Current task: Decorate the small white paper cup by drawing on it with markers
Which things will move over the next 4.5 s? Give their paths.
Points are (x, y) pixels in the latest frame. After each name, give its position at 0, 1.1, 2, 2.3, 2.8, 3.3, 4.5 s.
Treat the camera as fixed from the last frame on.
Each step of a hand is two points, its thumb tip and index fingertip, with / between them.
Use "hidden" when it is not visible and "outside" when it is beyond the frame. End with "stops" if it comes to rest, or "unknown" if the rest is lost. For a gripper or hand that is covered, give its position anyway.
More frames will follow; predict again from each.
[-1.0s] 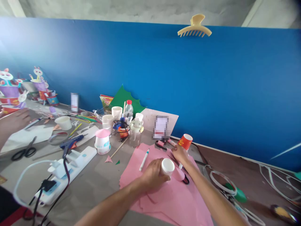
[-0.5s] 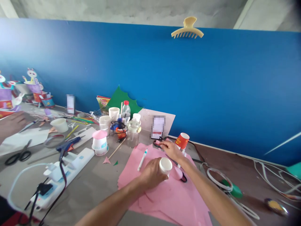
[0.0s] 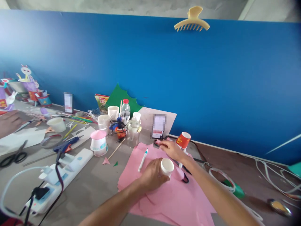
pink paper cone: (178, 174) hidden (179, 155) (165, 165) stops
right hand: (161, 147)/(157, 147) (176, 166)/(174, 166) (181, 152)/(177, 151) (169, 161)/(165, 161) (171, 164)/(168, 163) (171, 162)/(167, 161) (167, 166)/(160, 160)

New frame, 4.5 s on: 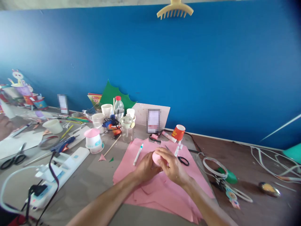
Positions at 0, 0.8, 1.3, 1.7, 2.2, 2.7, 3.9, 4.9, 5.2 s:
left hand: (162, 167)/(161, 156) (161, 167)/(160, 155) (160, 167)/(158, 156) (160, 168)/(158, 156) (157, 167)/(159, 156) (160, 167)/(160, 156) (157, 165)/(156, 147) (155, 167)/(149, 145) (159, 167)/(154, 148)
right hand: (160, 159)/(153, 153) (159, 158)/(156, 153) (159, 160)/(159, 147) (163, 154)/(161, 143) (156, 160)/(153, 151) (157, 158)/(156, 147) (157, 160)/(157, 149) (157, 159)/(158, 149) (159, 158)/(161, 144)

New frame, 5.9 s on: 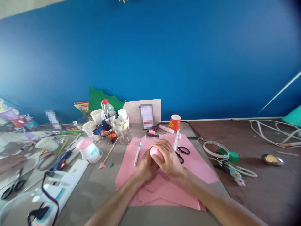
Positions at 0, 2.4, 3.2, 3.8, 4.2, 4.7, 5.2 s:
white paper cup with teal pattern: hidden (159, 154) (155, 156) (157, 158) (159, 151) (157, 152) (146, 145)
pink paper cone: (155, 151) (151, 143) (148, 147) (149, 147) (154, 140) (153, 141) (140, 134)
left hand: (158, 162)/(159, 149) (140, 145)/(147, 139) (144, 144)/(148, 144) unknown
right hand: (154, 154)/(152, 147) (160, 155)/(154, 152) (157, 156)/(159, 160) (157, 156)/(157, 160) (161, 152)/(156, 144) (159, 155)/(156, 143) (158, 155)/(156, 143)

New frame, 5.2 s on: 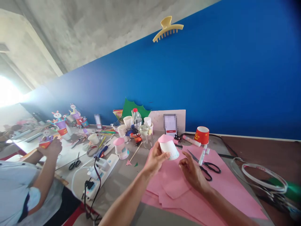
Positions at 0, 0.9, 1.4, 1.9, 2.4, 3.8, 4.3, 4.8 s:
white paper cup with teal pattern: (169, 149) (130, 140) (117, 137) (116, 140) (115, 141) (124, 145) (125, 142) (125, 142)
pink paper cone: (165, 139) (128, 134) (114, 132) (113, 134) (112, 136) (122, 139) (123, 135) (123, 136)
right hand: (181, 164)/(180, 152) (181, 165)/(179, 155) (181, 164)/(179, 155) (181, 165)/(179, 156) (181, 165)/(178, 157) (180, 166)/(177, 158) stops

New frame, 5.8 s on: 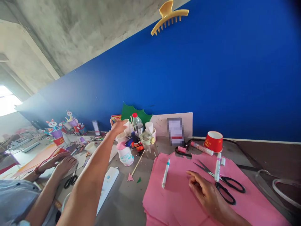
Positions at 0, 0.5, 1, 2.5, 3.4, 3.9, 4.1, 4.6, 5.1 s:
small plain white paper cup: (127, 126) (142, 123) (194, 175) outside (190, 179) (190, 180) stops
white marker with teal band: (166, 173) (166, 173) (166, 173) (167, 179) (216, 200) (222, 204) (222, 203) (222, 204) (225, 203)
left hand: (126, 126)/(126, 126) (130, 118)/(135, 118) (196, 173)/(196, 171) outside (181, 167)/(197, 172) (180, 164)/(195, 169) (181, 164)/(193, 171) (181, 165)/(193, 172) (180, 166)/(196, 173)
right hand: (191, 183)/(185, 175) (192, 178)/(186, 170) (196, 191)/(197, 163) (177, 172)/(168, 173) (206, 194)/(197, 180) (215, 199)/(200, 180) (212, 196)/(201, 184) (214, 194)/(203, 186) (216, 195)/(204, 185)

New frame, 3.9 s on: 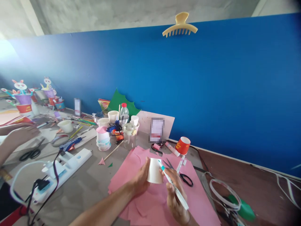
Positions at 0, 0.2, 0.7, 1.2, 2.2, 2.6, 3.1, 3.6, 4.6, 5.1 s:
white marker with teal band: (173, 186) (173, 185) (173, 186) (174, 186) (172, 196) (170, 198) (169, 198) (177, 191) stops
left hand: (151, 156)/(162, 163) (152, 157)/(160, 164) (152, 158)/(160, 166) (151, 158)/(162, 166) (158, 170)/(163, 166) (159, 174)/(163, 170) (158, 172)/(162, 171) (159, 173)/(162, 164) stops
right hand: (169, 184)/(163, 170) (167, 182)/(162, 173) (170, 181)/(163, 174) (171, 182)/(164, 174) (164, 193)/(161, 178) (163, 194)/(160, 181) (166, 195)/(161, 180) (172, 182)/(166, 175) (172, 180)/(166, 174) (173, 181)/(168, 175)

